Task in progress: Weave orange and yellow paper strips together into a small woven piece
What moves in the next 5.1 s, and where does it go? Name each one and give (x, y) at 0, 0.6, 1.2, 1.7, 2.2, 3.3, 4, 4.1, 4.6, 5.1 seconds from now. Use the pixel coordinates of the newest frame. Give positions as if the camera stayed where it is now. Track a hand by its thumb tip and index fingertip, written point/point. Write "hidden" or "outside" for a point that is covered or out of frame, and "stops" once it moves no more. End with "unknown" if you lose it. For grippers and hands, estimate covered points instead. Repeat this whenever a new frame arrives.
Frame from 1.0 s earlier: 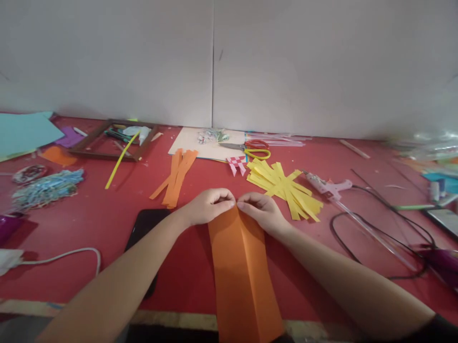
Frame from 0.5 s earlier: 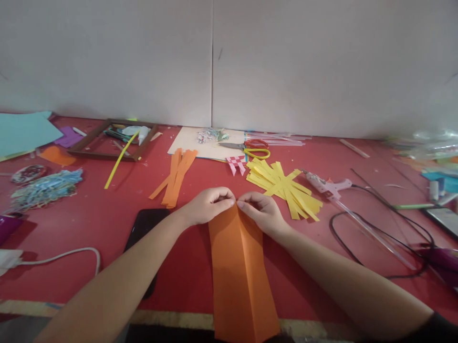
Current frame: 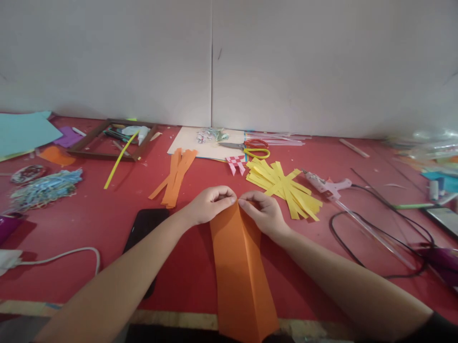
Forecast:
orange paper piece: (256, 267) (252, 251) (251, 242) (250, 229) (258, 230) (254, 231) (253, 229) (253, 229) (254, 224) (258, 224)
orange paper piece: (232, 269) (229, 254) (231, 244) (226, 229) (233, 233) (228, 231) (227, 229) (227, 230) (229, 226) (231, 225)
left hand: (237, 198)/(234, 203) (230, 187)/(226, 193) (228, 183)/(223, 188) (232, 190)/(235, 186) (230, 194)/(236, 187) (225, 197)/(237, 185) (224, 195)/(235, 184) (223, 194)/(234, 183) (225, 190)/(233, 180) (235, 198)/(237, 190)
right hand: (239, 200)/(239, 203) (243, 192)/(247, 198) (248, 188)/(251, 193) (255, 181)/(258, 187) (255, 182)/(261, 188) (252, 185)/(256, 189) (252, 185)/(257, 190) (253, 185)/(258, 189) (254, 183)/(259, 188) (258, 180)/(257, 181)

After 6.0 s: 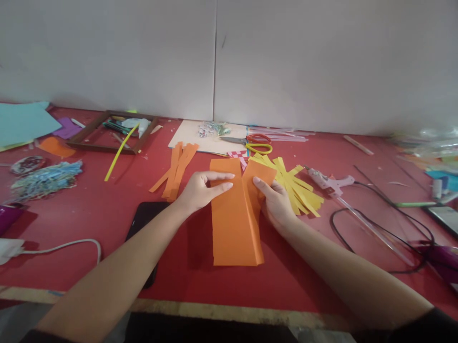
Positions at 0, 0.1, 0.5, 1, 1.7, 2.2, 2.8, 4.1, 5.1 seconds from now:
orange paper piece: (255, 208) (255, 206) (254, 202) (251, 202) (253, 200) (254, 195) (254, 189) (251, 188) (253, 180)
orange paper piece: (230, 212) (231, 211) (231, 209) (226, 203) (226, 199) (228, 197) (226, 188) (223, 183) (223, 177)
left hand: (233, 184)/(233, 177) (232, 184)/(233, 176) (230, 182)/(231, 175) (234, 190)/(237, 186) (233, 188)/(236, 181) (235, 195)/(235, 169) (231, 188)/(234, 182) (231, 185)/(232, 180) (230, 184)/(233, 181)

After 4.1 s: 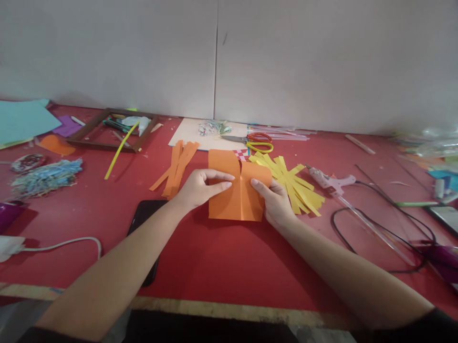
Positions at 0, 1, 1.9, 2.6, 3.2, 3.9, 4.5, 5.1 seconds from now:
orange paper piece: (252, 187) (254, 179) (261, 176) (247, 186) (244, 206) (248, 195) (241, 193) (239, 193)
orange paper piece: (224, 182) (224, 176) (218, 175) (218, 193) stops
left hand: (232, 184)/(233, 179) (231, 183)/(233, 180) (229, 178)/(226, 173) (221, 176)/(219, 171) (230, 184)/(215, 168) (226, 188)/(225, 184) (230, 188)/(228, 186) (241, 202)/(241, 191)
right hand: (253, 180)/(251, 176) (255, 178)/(253, 174) (266, 175)/(262, 171) (254, 185)/(248, 182) (246, 200)/(256, 209) (258, 184)/(255, 178) (238, 207)/(234, 199) (246, 194)/(241, 194)

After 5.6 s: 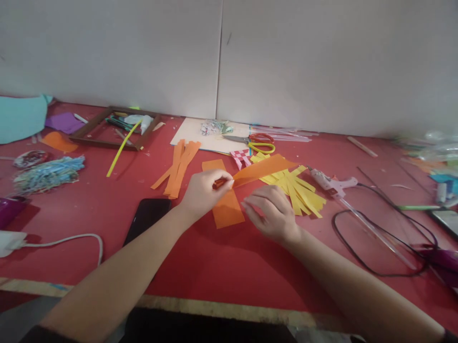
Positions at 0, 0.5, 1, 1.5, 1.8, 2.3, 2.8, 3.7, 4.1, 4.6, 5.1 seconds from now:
orange paper piece: (254, 172) (272, 177) (285, 181) (285, 180) (282, 179) (280, 179) (281, 180) (280, 178) (276, 169) (257, 177) (252, 186)
left hand: (230, 181)/(231, 184) (241, 187)/(239, 188) (246, 194)/(239, 176) (247, 195)/(240, 182) (247, 194)/(240, 186) (248, 196)/(241, 194) (245, 199)/(240, 192) (245, 199)/(243, 186) (245, 197)/(240, 183) (241, 199)/(236, 183) (247, 198)/(235, 199)
right hand: (245, 204)/(242, 203) (248, 189)/(248, 195) (249, 189)/(249, 192) (249, 189)/(249, 191) (249, 189)/(249, 192) (248, 189)/(249, 193) (247, 189)/(249, 195) (244, 195)/(242, 199) (247, 193)/(246, 200) (261, 179)/(264, 187) (250, 187)/(251, 193)

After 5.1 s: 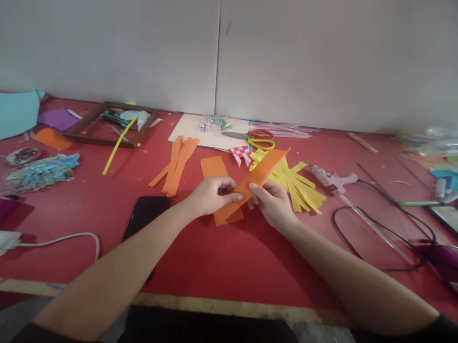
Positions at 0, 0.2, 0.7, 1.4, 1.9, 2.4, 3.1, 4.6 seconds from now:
orange paper piece: (252, 183) (254, 182) (254, 183) (251, 185) (247, 191) (247, 192) (247, 200) (236, 226)
left hand: (246, 196)/(234, 196) (247, 199)/(240, 188) (246, 199)/(239, 184) (242, 204)/(250, 195) (243, 209)/(253, 194) (242, 210)/(253, 190) (246, 217)/(259, 190) (248, 202)/(254, 191)
right hand: (250, 184)/(251, 190) (252, 181)/(254, 189) (251, 180)/(256, 190) (248, 184)/(252, 192) (254, 180)/(261, 193) (255, 179)/(261, 191) (268, 172)/(273, 180) (254, 181)/(262, 193)

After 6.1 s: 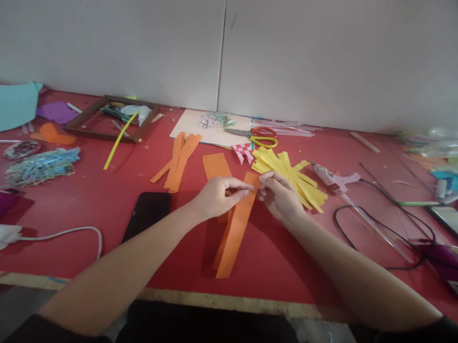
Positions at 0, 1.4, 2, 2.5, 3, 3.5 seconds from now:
orange paper piece: (238, 224) (275, 239) (259, 232) (245, 204) (234, 184) (252, 164)
left hand: (248, 192)/(254, 190) (247, 201)/(240, 201) (244, 181)/(236, 188) (226, 162)/(220, 170) (205, 149)/(201, 148) (239, 177)/(239, 181)
right hand: (260, 177)/(264, 181) (245, 193)/(247, 196) (249, 194)/(251, 196) (248, 196)/(250, 197) (254, 191)/(257, 193) (265, 174)/(257, 176)

